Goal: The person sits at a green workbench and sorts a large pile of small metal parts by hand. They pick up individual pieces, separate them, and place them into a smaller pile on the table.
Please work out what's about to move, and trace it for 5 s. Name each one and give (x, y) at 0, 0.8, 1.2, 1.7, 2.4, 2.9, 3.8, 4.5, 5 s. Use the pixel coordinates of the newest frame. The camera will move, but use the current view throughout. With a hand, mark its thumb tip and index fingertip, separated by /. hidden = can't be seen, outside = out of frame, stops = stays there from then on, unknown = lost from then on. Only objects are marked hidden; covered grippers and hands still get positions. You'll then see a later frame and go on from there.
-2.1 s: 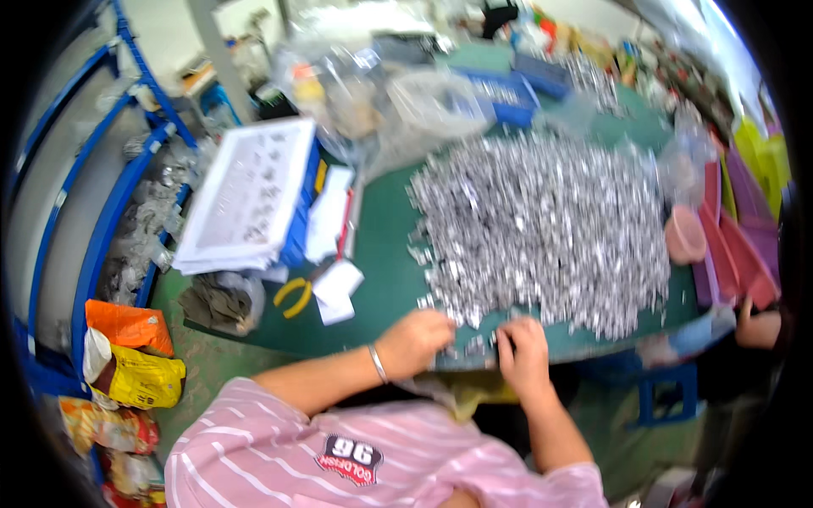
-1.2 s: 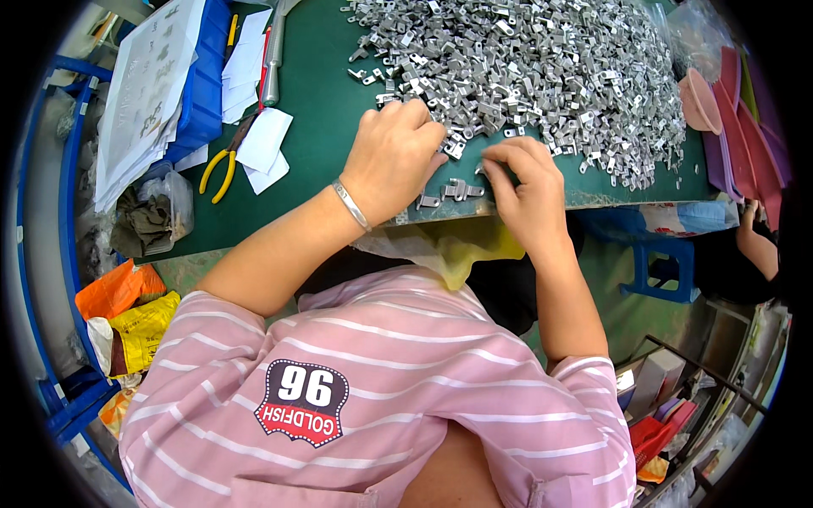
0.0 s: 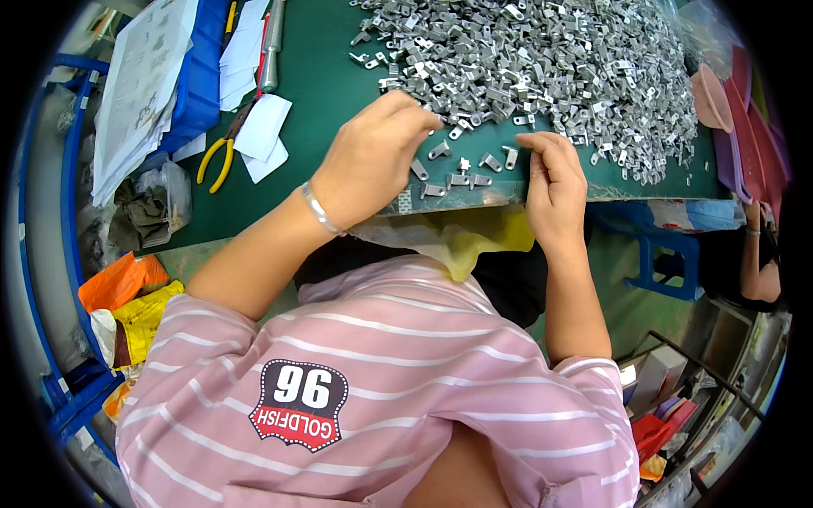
clear plastic bag: (422, 234) (382, 232) (397, 227) (436, 240) (436, 240) (436, 240) (436, 240) (431, 244) (428, 247)
left hand: (431, 140)/(436, 128) (412, 294)/(411, 288) (416, 288)/(416, 284) (437, 185)/(446, 166) (453, 202)/(456, 182) (444, 169)/(450, 153) (432, 180)/(443, 154) (439, 237)/(440, 227) (410, 270)/(418, 266)
right hand: (527, 154)/(519, 138) (417, 249)/(409, 233) (412, 165)/(392, 143) (471, 197)/(477, 182) (482, 192)/(477, 179) (463, 158)/(464, 146) (483, 151)/(473, 138) (461, 234)/(449, 229) (468, 232)/(464, 227)

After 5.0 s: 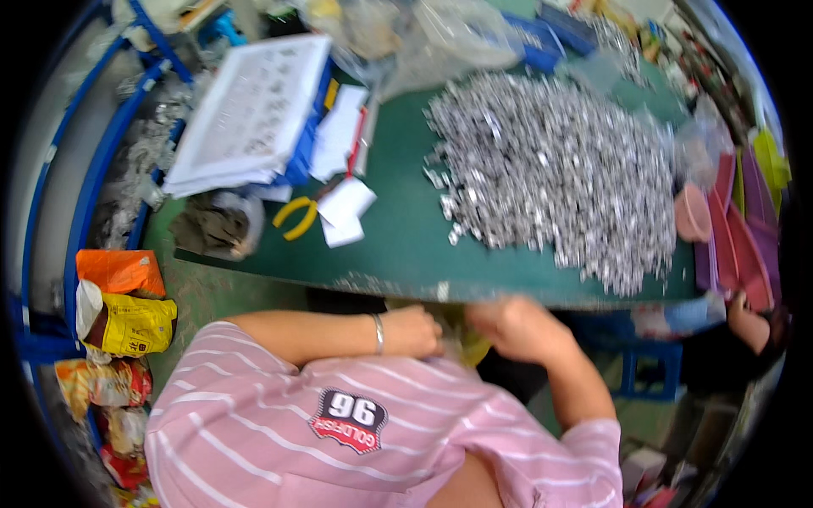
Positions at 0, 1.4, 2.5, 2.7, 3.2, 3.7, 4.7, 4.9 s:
clear plastic bag: (447, 333) (457, 319) (457, 319) (457, 319) (457, 319) (457, 319) (418, 314) (416, 311)
left hand: (424, 351)/(430, 350) (442, 284)/(452, 276) (449, 271)/(452, 263) (465, 261)/(468, 251) (472, 266)/(479, 256) (467, 262)/(472, 259) (422, 364)/(429, 361) (423, 363)/(430, 359)
right hand: (482, 326)/(480, 321) (504, 293)/(507, 284) (504, 289)/(511, 278) (505, 273)/(511, 265) (509, 286)/(515, 280) (511, 276)/(511, 267) (449, 319)/(449, 301) (447, 309)/(445, 291)

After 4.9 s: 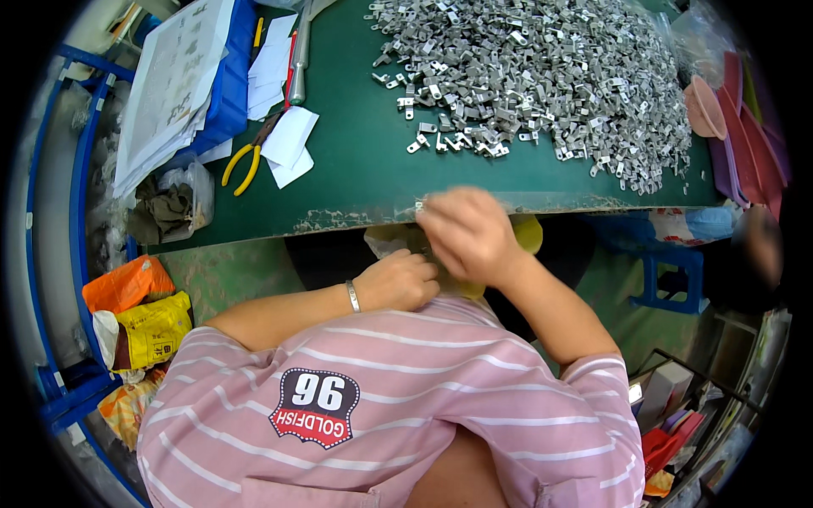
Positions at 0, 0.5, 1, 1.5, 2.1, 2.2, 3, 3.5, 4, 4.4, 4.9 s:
clear plastic bag: (396, 240) (434, 248) (447, 234) stops
left hand: (422, 296)/(428, 291) (418, 289)/(423, 285) (442, 190)/(449, 178) (423, 170)/(428, 161) (456, 193)/(459, 179) (456, 189)/(455, 179) (459, 168)/(453, 156) (471, 155)/(478, 143) (438, 147)/(440, 139) (472, 144)/(475, 134) (431, 268)/(455, 224)
right hand: (429, 231)/(420, 210) (513, 167)/(504, 150) (495, 197)/(499, 180) (489, 183)/(488, 172) (485, 192)/(483, 184) (486, 187)/(484, 180) (487, 178)/(491, 171) (496, 159)/(496, 152) (498, 167)/(500, 151) (509, 170)/(513, 164) (489, 182)/(485, 158)

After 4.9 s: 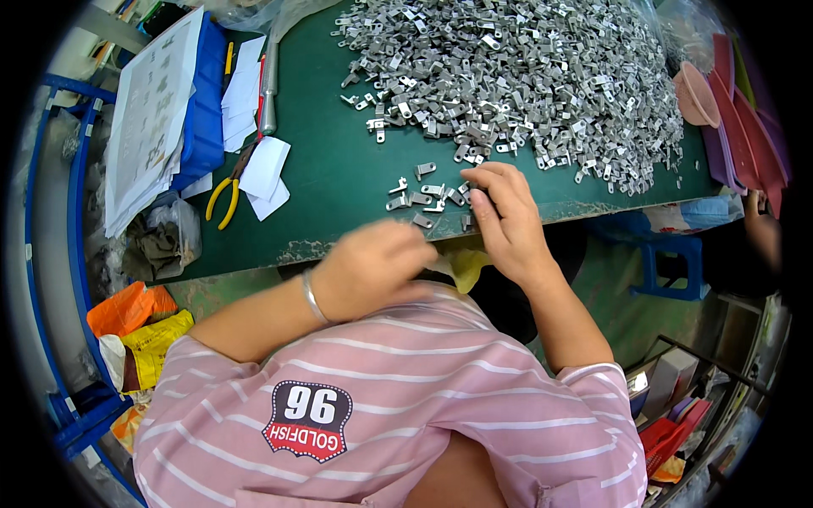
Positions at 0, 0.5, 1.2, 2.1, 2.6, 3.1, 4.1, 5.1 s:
clear plastic bag: (445, 263) (382, 259) (408, 257) (430, 255) (430, 255) (430, 255) (410, 251) (396, 254)
left hand: (416, 286)/(436, 242) (429, 315)/(429, 308) (422, 311)/(421, 306) (431, 203)/(433, 190) (422, 222)/(423, 200) (402, 206)/(399, 197) (428, 306)/(432, 300) (428, 309)/(421, 305)
right hand: (470, 197)/(465, 173) (406, 253)/(407, 244) (358, 136)/(355, 120) (478, 207)/(482, 195) (467, 219)/(465, 207) (480, 222)/(474, 207) (455, 207)/(458, 195) (419, 228)/(409, 213)

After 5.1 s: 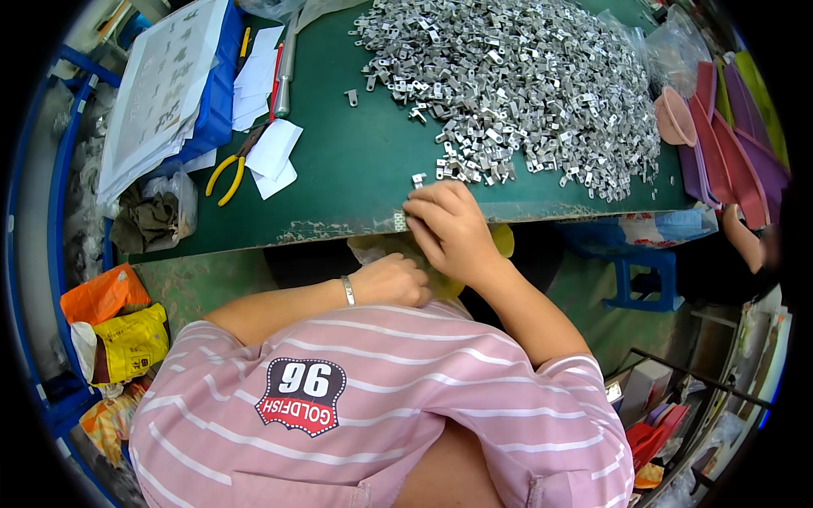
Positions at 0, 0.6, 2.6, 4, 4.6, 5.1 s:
clear plastic bag: (387, 248) (404, 250) (404, 250) (399, 252) (432, 253) hidden
small metal bracket: hidden hidden hidden (425, 189) (451, 208) (440, 232)
left hand: (416, 303)/(409, 300) (411, 301)/(416, 297) (409, 304)/(416, 299) (411, 306)/(413, 301) (431, 208)/(441, 196) (424, 244)/(432, 238)
right hand: (415, 221)/(408, 205) (446, 208)/(448, 180) (456, 232)/(460, 211) (440, 190)/(434, 175) (474, 202)/(476, 185) (456, 255)/(448, 244)

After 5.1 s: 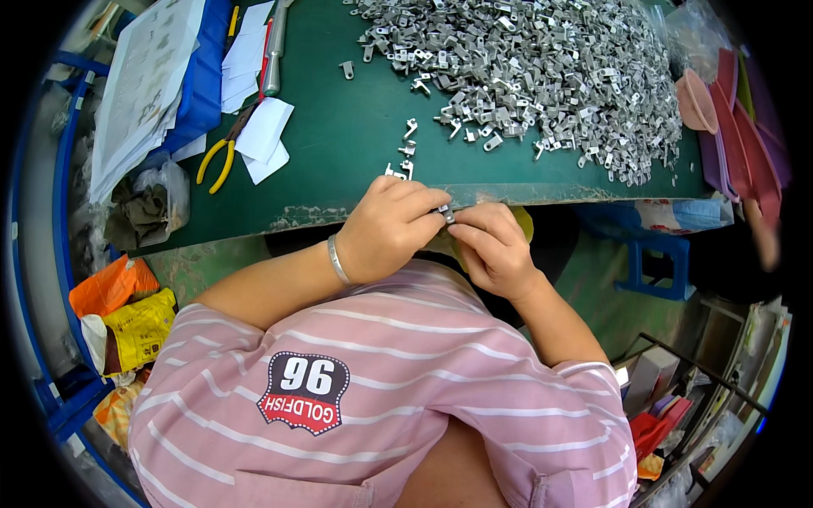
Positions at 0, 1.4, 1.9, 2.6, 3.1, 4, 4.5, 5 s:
clear plastic bag: hidden (378, 232) (419, 236) (440, 233) (425, 233) (405, 233) (390, 231) (413, 232)
small metal bracket: hidden hidden hidden (451, 182) (428, 171) (432, 196) hidden hidden
left hand: (429, 227)/(437, 220) (410, 291)/(410, 282) (409, 289)/(410, 283) (449, 189)/(453, 174) (438, 213)/(447, 202) (413, 288)/(420, 282) stops
right hand: (463, 238)/(455, 227) (428, 245)/(411, 232) (491, 161)/(481, 139) (474, 194)/(478, 180) (458, 196)/(451, 173) (447, 196)/(446, 181) (438, 218)/(429, 206) (499, 153)/(490, 136)

